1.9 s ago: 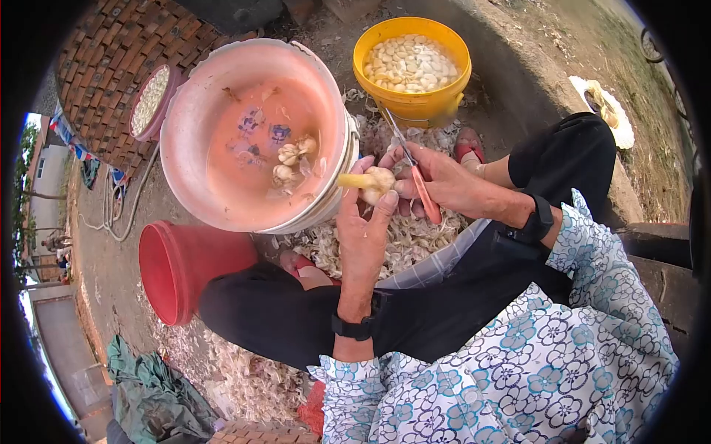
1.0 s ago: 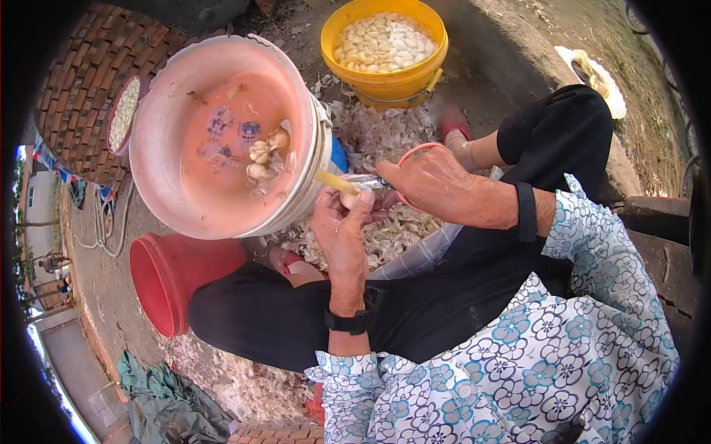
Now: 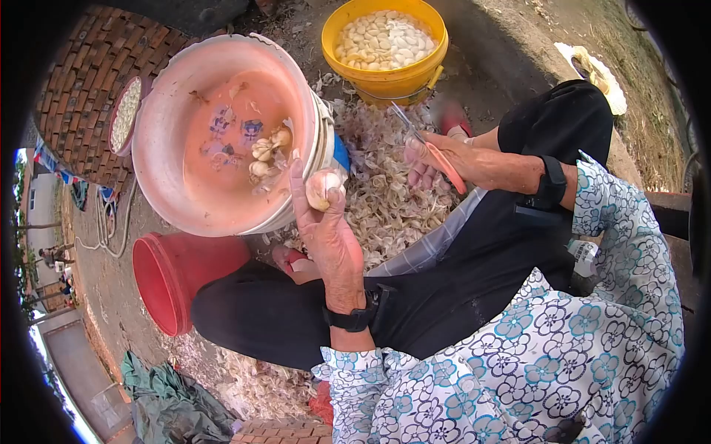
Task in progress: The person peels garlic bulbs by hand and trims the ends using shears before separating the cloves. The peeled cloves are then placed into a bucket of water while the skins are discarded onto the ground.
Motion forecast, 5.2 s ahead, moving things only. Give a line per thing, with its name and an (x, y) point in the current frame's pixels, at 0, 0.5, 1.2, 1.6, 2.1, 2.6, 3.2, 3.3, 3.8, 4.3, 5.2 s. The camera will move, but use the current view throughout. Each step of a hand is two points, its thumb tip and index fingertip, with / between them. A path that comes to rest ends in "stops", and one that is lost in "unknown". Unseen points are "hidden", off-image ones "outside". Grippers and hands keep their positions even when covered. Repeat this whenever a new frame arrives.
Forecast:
orange-handled shears: (430, 148) (404, 172) (414, 173) (444, 145) (397, 161) (410, 136) (400, 137) (409, 143) (403, 184) (403, 188) (384, 205)
garlic bulb: (325, 186) (357, 189) (359, 188) (352, 192) (370, 194) (387, 196) (350, 183) (339, 183) (347, 182) (354, 212) (362, 211)
left hand: (341, 189)/(305, 166) (376, 188)/(346, 170) (369, 187)/(350, 166) (319, 188)/(344, 174) (361, 189)/(386, 181) (417, 208)/(374, 152) (321, 190)/(337, 169) (315, 195)/(319, 174) (337, 198)/(323, 168) (321, 188)/(341, 195) (342, 191)/(349, 190)
right hand: (403, 145)/(406, 163) (412, 179)/(399, 159) (388, 166)/(405, 200) (420, 150)/(423, 158) (382, 183)/(366, 162) (382, 145)/(405, 138) (403, 147)/(405, 132) (399, 167)/(397, 153) (403, 193)/(399, 181) (419, 192)/(414, 182) (386, 221)/(388, 205)

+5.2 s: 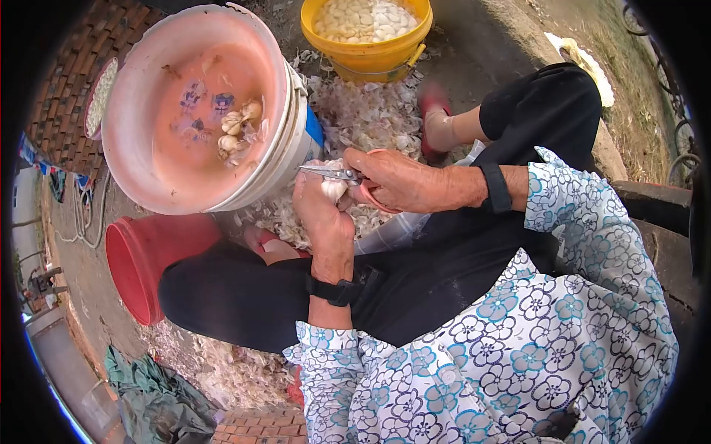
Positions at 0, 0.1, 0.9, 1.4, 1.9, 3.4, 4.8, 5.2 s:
orange-handled shears: (355, 176) (364, 174) (390, 49) (346, 169) (358, 171) (367, 167) (368, 133) (367, 133)
garlic bulb: (333, 184) (335, 191) (336, 181) (335, 181) (336, 187) (329, 176) (350, 188) (333, 185)
left hand: (312, 164)/(320, 163) (315, 168)/(322, 169) (299, 156)/(331, 153) (311, 158)/(323, 150) (312, 160)/(326, 162) (334, 163)/(324, 154) (341, 150)/(342, 147) (321, 149)/(325, 145)
right hand: (358, 194)/(360, 177) (360, 191)/(356, 180) (358, 51)/(356, 61) (357, 178)/(350, 163) (355, 192)/(350, 175) (382, 180)/(382, 165) (351, 146)/(350, 154) (367, 153)/(363, 146)

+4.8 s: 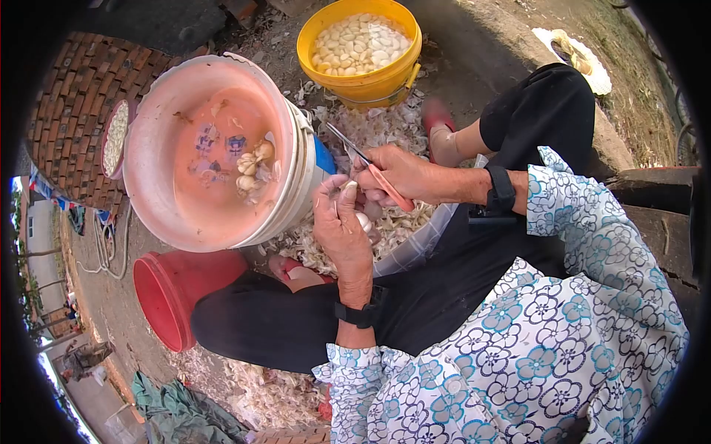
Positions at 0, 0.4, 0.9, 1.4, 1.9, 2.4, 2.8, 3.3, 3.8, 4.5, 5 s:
orange-handled shears: (371, 166) (372, 166) (362, 183) (366, 186) (357, 237) (295, 14) (327, 216) (343, 192) (355, 205) (341, 219) (338, 230)
garlic bulb: (360, 220) (345, 218) (356, 197) (349, 205) (341, 221) (340, 238) (312, 229) (321, 223) (333, 218) (333, 206) (329, 220)
left hand: (348, 186)/(349, 183) (331, 186)/(334, 182) (353, 199)/(346, 195) (351, 200)/(352, 207) (336, 210)/(341, 210) (314, 220)/(325, 220) (284, 217)/(293, 211) (280, 219)/(311, 205) (304, 200)/(318, 200) (311, 199)/(327, 192) (298, 211)/(319, 219)
right hand: (357, 181)/(357, 188) (373, 184)/(369, 178) (352, 197)/(338, 181) (363, 195)/(342, 189) (377, 246)/(346, 251) (311, 6)/(286, 3) (340, 224)/(324, 210) (332, 212)/(335, 204) (342, 215)/(347, 195) (339, 229)/(338, 211) (342, 240)/(337, 230)

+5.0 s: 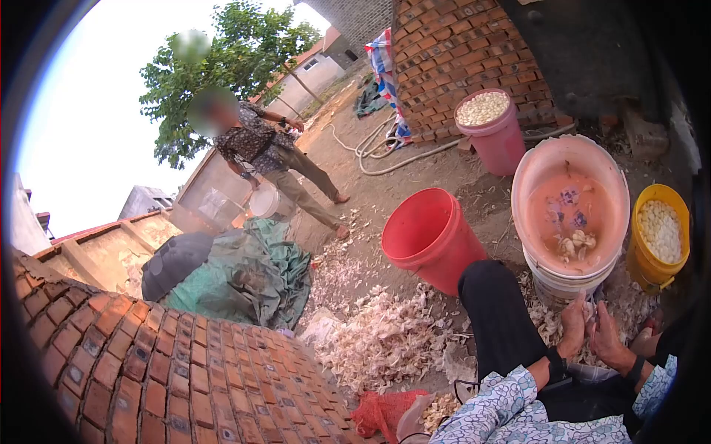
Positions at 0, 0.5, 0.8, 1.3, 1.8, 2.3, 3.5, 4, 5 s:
orange-handled shears: (594, 319) (604, 318) (603, 322) (602, 323) (612, 311) (612, 310) (615, 312) (616, 313) (611, 327)
garlic bulb: (587, 312) (594, 312) (594, 312) (593, 314) (587, 312) (600, 320) (596, 327) stops
left hand: (581, 290)/(584, 306) (589, 291)/(591, 309) (595, 291)/(592, 312) (594, 293)/(591, 314) (587, 290)/(587, 306) (595, 323)/(604, 302) (594, 330)/(595, 319) (601, 325)/(599, 322) (601, 319)/(601, 325)
right hand: (591, 325)/(594, 319) (595, 322)/(600, 319) (594, 327)/(594, 325) (592, 334)/(589, 324) (602, 312)/(605, 309) (601, 312)/(601, 304) (609, 324)/(610, 316) (609, 322)/(609, 314) (603, 337)/(606, 329)

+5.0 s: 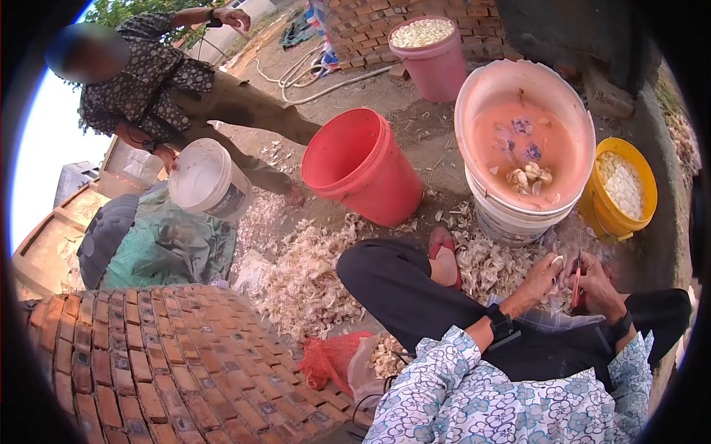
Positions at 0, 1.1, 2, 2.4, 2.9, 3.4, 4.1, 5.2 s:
orange-handled shears: (578, 275) (448, 191) (420, 190) (499, 189) (578, 228) (626, 193) (592, 241) (599, 246)
garlic bulb: (557, 268) hidden hidden (552, 265) (562, 271) (588, 253) (580, 238) (575, 250)
left hand: (563, 263)/(562, 269) (554, 254)/(560, 251) (559, 259)/(560, 262) (550, 245)/(555, 251) (567, 243)/(571, 251) (586, 217)/(597, 236) (582, 215)/(588, 219) (575, 224)/(576, 240)
right hand: (569, 285)/(571, 277) (438, 200)/(434, 189) (414, 198)/(413, 193) (495, 199)/(483, 189) (582, 236)/(575, 214) (622, 209)/(618, 194) (591, 249)/(598, 232) (591, 239)/(582, 255)

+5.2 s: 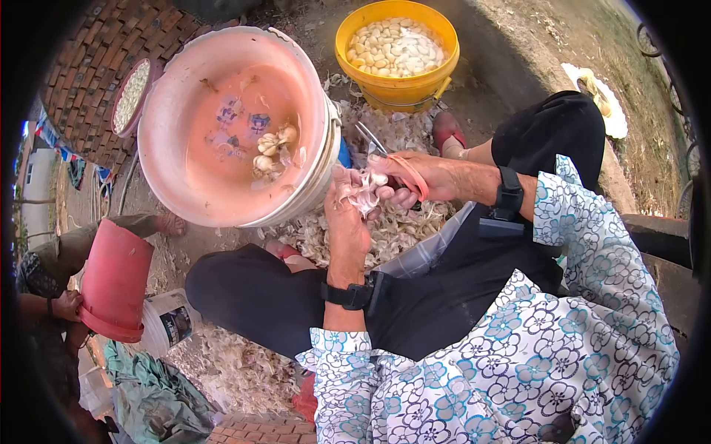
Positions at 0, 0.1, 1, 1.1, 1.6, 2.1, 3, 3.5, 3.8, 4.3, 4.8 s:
orange-handled shears: (392, 159) (389, 162) (404, 43) (397, 24) (384, 155) (379, 176) (383, 173) (384, 164) (391, 157) (396, 181) (394, 193)
garlic bulb: (363, 193) (364, 191) (352, 187) (355, 178) (365, 186) (358, 187) (352, 200) hidden hidden hidden hidden
peeled garlic clove: (379, 179) (381, 165) (395, 48) hidden hidden hidden hidden hidden hidden hidden hidden
garlic clove: hidden hidden hidden hidden hidden hidden hidden (370, 190) (369, 178) (357, 180) (356, 181)
left hand: (339, 167)/(359, 177) (356, 170)/(370, 176) (320, 179)/(343, 176) (327, 174)/(350, 167) (360, 176)/(379, 175) (341, 175)/(355, 172) (334, 181)/(357, 177) (338, 179)/(338, 172) (372, 183)/(369, 164) (359, 183)/(355, 177) (359, 189)/(353, 180)
right hand: (372, 165)/(379, 189) (372, 164)/(378, 189) (398, 58)/(385, 46) (399, 34)/(394, 20) (388, 166)/(379, 163) (377, 186)/(374, 168) (366, 189)/(362, 189) (373, 182)/(358, 189) (373, 169)/(356, 174) (392, 203)/(387, 176) (403, 208)/(406, 191)

